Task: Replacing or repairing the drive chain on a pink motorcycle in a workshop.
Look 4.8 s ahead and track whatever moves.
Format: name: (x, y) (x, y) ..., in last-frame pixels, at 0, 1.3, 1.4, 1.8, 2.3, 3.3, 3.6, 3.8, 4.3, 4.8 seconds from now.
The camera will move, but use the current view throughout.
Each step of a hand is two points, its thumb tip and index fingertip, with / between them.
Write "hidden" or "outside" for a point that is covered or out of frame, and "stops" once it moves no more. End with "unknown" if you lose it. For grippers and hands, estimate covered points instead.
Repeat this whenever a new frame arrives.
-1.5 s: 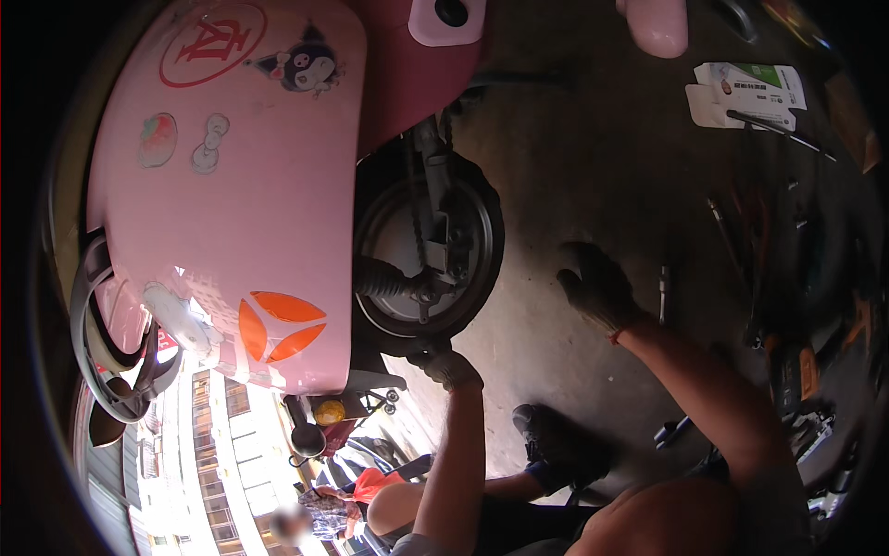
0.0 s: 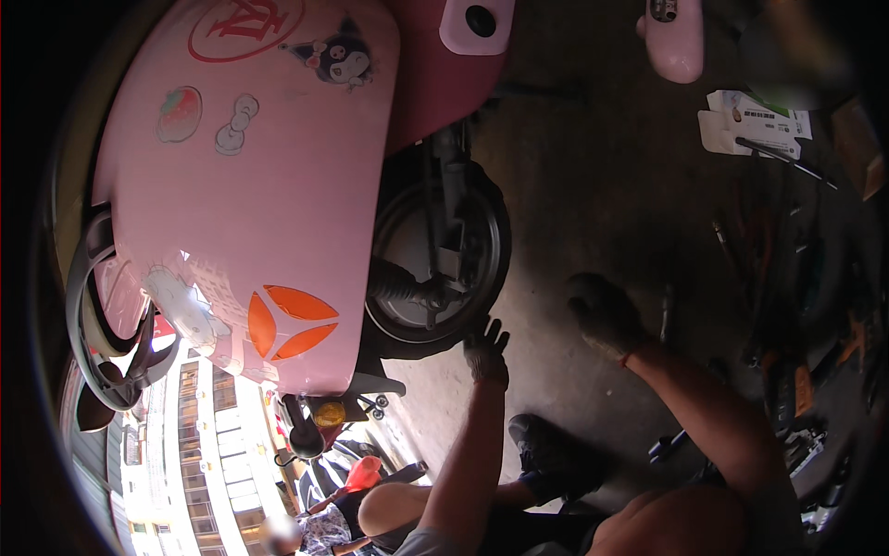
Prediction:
orange-handled pliers: (760, 253) (760, 253) (760, 253) (760, 253) (760, 253) (760, 253) (760, 253) (751, 250) (728, 243) (706, 237)
left hand: (473, 324)/(473, 315) (433, 340)/(428, 340) (455, 329)/(456, 321) (409, 343)/(396, 343) (472, 330)/(478, 321) (479, 320)/(481, 319) (517, 309)/(519, 301) (532, 235)/(530, 222) (506, 129)/(494, 109) (524, 116)/(505, 102)
right hand: (577, 301)/(575, 284) (588, 296)/(585, 285) (581, 297)/(578, 285) (588, 295)/(586, 281) (602, 304)/(606, 286) (611, 307)/(609, 301) (646, 262)/(638, 249) (723, 231)/(722, 201) (748, 225)/(749, 191) (779, 220)/(768, 192)

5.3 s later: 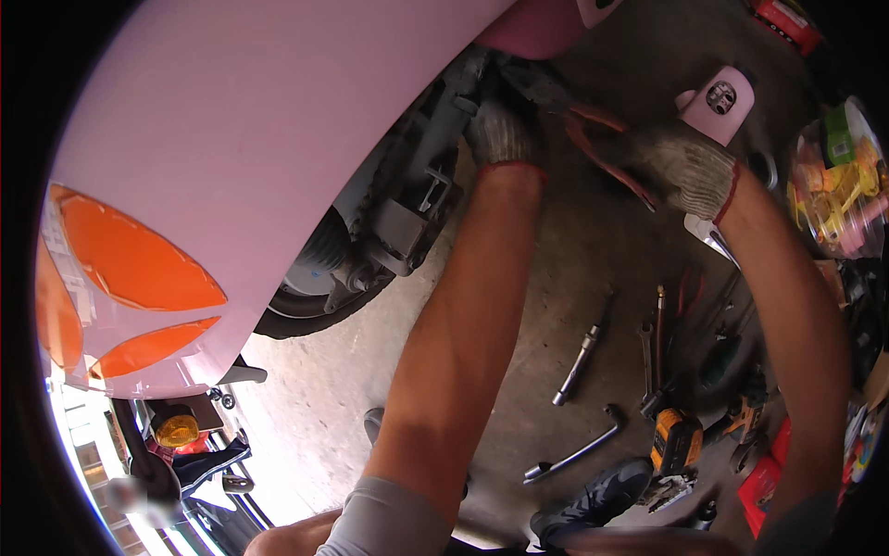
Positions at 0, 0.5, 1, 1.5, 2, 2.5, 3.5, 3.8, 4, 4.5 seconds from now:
orange-handled pliers: (569, 115) (565, 101) (566, 89) (574, 102) (574, 117) (578, 103) (583, 102) (575, 116) (579, 116) (568, 116)
drive chain: (378, 178) (381, 172) (378, 167) (390, 171) (395, 164) (397, 163) (412, 157) (388, 165) (390, 167) (395, 165)
left hand: (516, 82)/(504, 62) (525, 84)/(523, 68) (538, 81)/(544, 64) (542, 83)/(554, 76) (502, 79)/(492, 68) (544, 82)/(544, 73) (501, 69)/(514, 54) (486, 80)/(483, 62) (484, 82)/(487, 63) (499, 79)/(515, 62)
right hand: (636, 168)/(612, 145) (613, 136)/(592, 134) (629, 121)/(604, 116) (596, 119)/(576, 111) (606, 100)/(582, 124) (619, 112)/(603, 129) (603, 135)/(578, 122) (594, 163)/(571, 149) (591, 167)/(569, 154) (599, 178)/(578, 165)

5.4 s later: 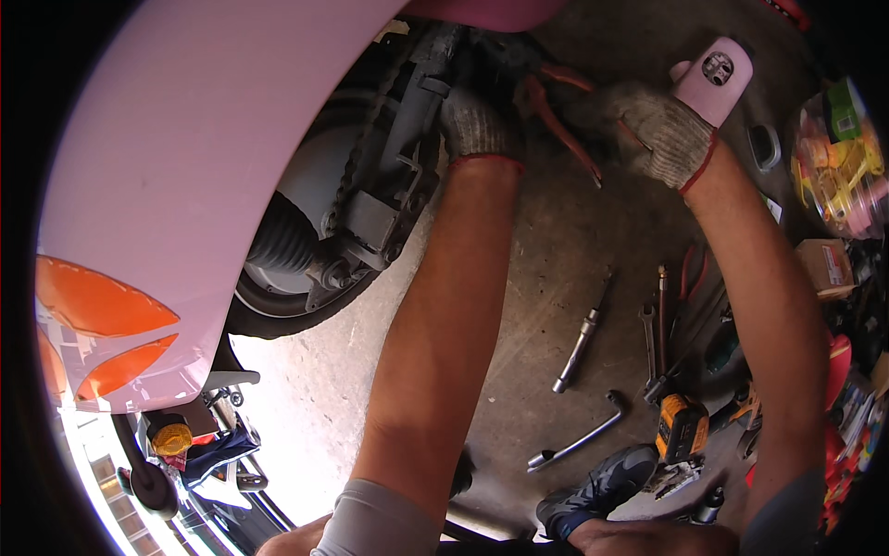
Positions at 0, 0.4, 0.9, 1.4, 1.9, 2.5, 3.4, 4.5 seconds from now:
orange-handled pliers: (536, 81) (535, 75) (546, 86) (554, 87) (558, 80) (612, 170) (560, 84) (568, 86)
right hand: (596, 115)/(573, 105) (585, 134)/(560, 112) (559, 122)/(541, 99) (578, 121)/(566, 102) (588, 117)/(574, 97) (620, 191)/(615, 199) (603, 97)/(599, 86) (609, 81)/(592, 72)

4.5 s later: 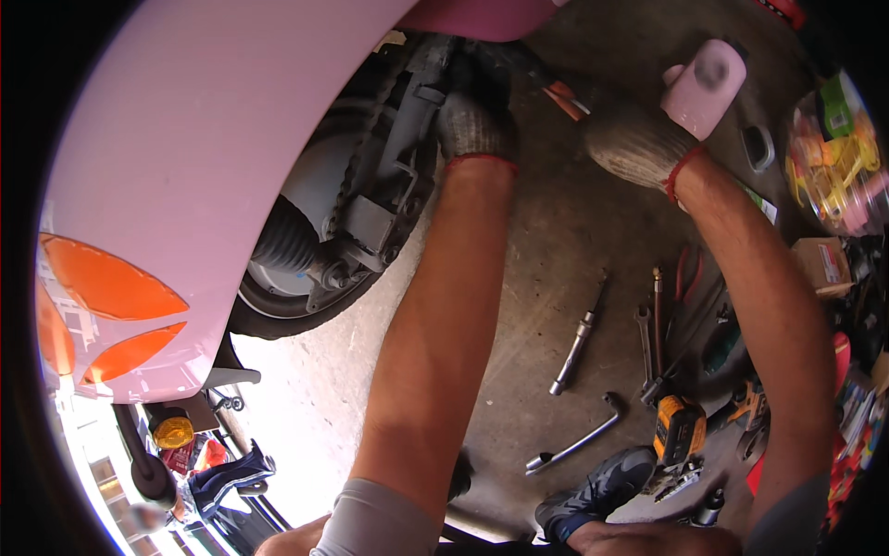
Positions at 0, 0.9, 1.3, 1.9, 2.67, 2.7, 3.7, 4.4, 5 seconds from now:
orange-handled pliers: (556, 92) (559, 89) (549, 88) (553, 88) (548, 86) (548, 86) (556, 74) (582, 101) (553, 83)
right hand: (596, 86)/(578, 77) (605, 91)/(585, 85) (592, 91)/(570, 84) (610, 92)/(587, 83) (592, 88)/(571, 80) (592, 88)/(571, 81) (606, 62)/(588, 59) (627, 94)/(608, 80) (616, 83)/(595, 66)

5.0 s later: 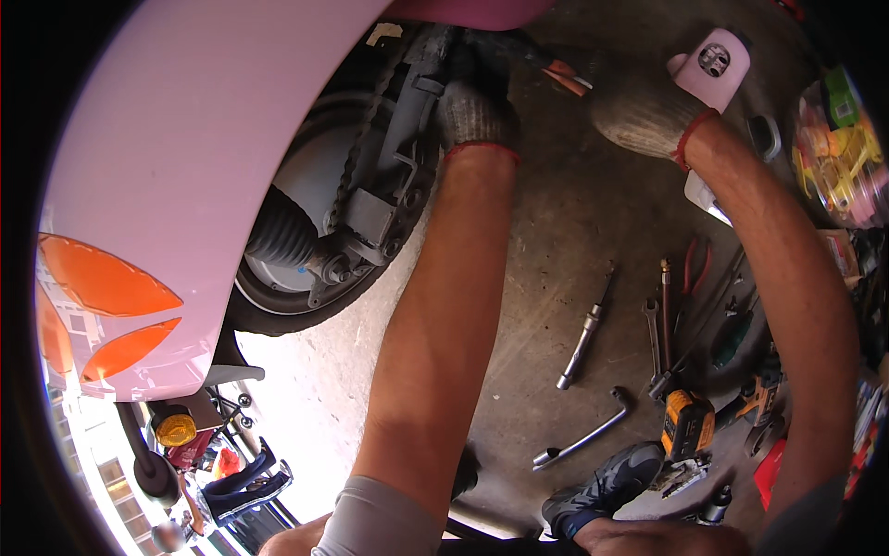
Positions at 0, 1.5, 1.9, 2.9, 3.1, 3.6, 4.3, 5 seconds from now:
orange-handled pliers: (556, 71) (568, 97) (553, 72) (558, 68) (561, 71) (557, 76) (564, 75) (626, 175)
left hand: (461, 75)/(460, 49) (467, 74)/(466, 56) (487, 76)/(477, 58) (455, 59)/(464, 33) (462, 55)/(481, 33) (464, 67)/(459, 43) (456, 56)/(470, 33) (468, 58)/(479, 43)
right hand: (620, 70)/(598, 53) (585, 126)/(555, 94) (570, 105)/(549, 78) (588, 102)/(569, 92) (594, 108)/(573, 95) (608, 119)/(585, 107) (630, 121)/(601, 110) (669, 188)/(637, 180)

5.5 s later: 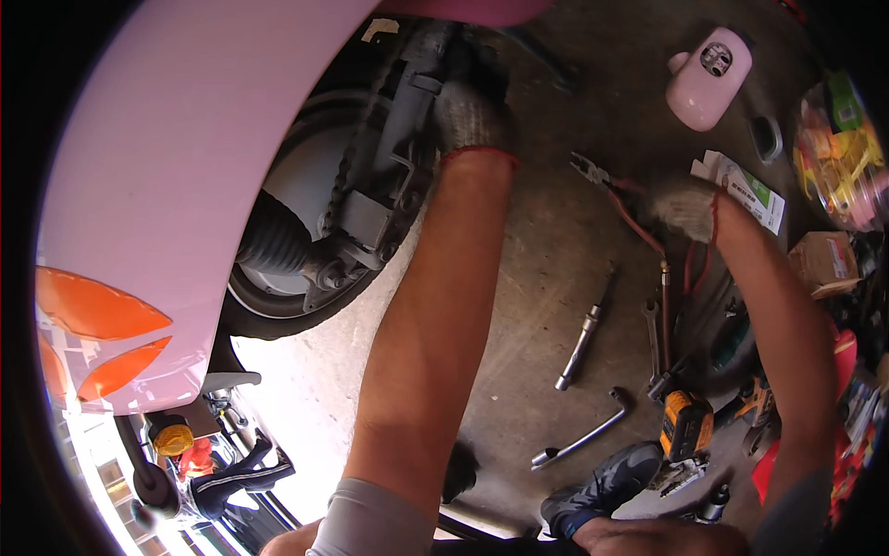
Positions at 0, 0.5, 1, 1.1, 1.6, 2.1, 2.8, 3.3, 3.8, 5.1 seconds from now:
orange-handled pliers: (613, 188) (582, 121) (544, 71) (546, 68) (556, 69) (544, 68) (607, 150) (635, 225) (631, 235) (634, 234)
drive chain: (346, 160) (336, 161) (345, 159) (343, 160) (356, 161) (348, 162) (376, 288) (409, 265) (421, 280) (391, 323)
left hand: (454, 48)/(465, 44) (444, 47)/(460, 35) (455, 48)/(474, 42) (455, 44)/(475, 36) (478, 58)/(492, 44) (451, 47)/(472, 36) (539, 199)/(545, 192) (363, 292)/(362, 283) (372, 278)/(381, 276) (389, 357)/(389, 361)
right hand: (651, 202)/(636, 193) (629, 128)/(591, 118) (606, 81)/(576, 67) (613, 65)/(587, 51) (598, 61)/(580, 46) (595, 57)/(568, 44) (629, 191)/(612, 172) (644, 247)/(639, 226) (607, 295)/(602, 269) (567, 310)/(565, 287)

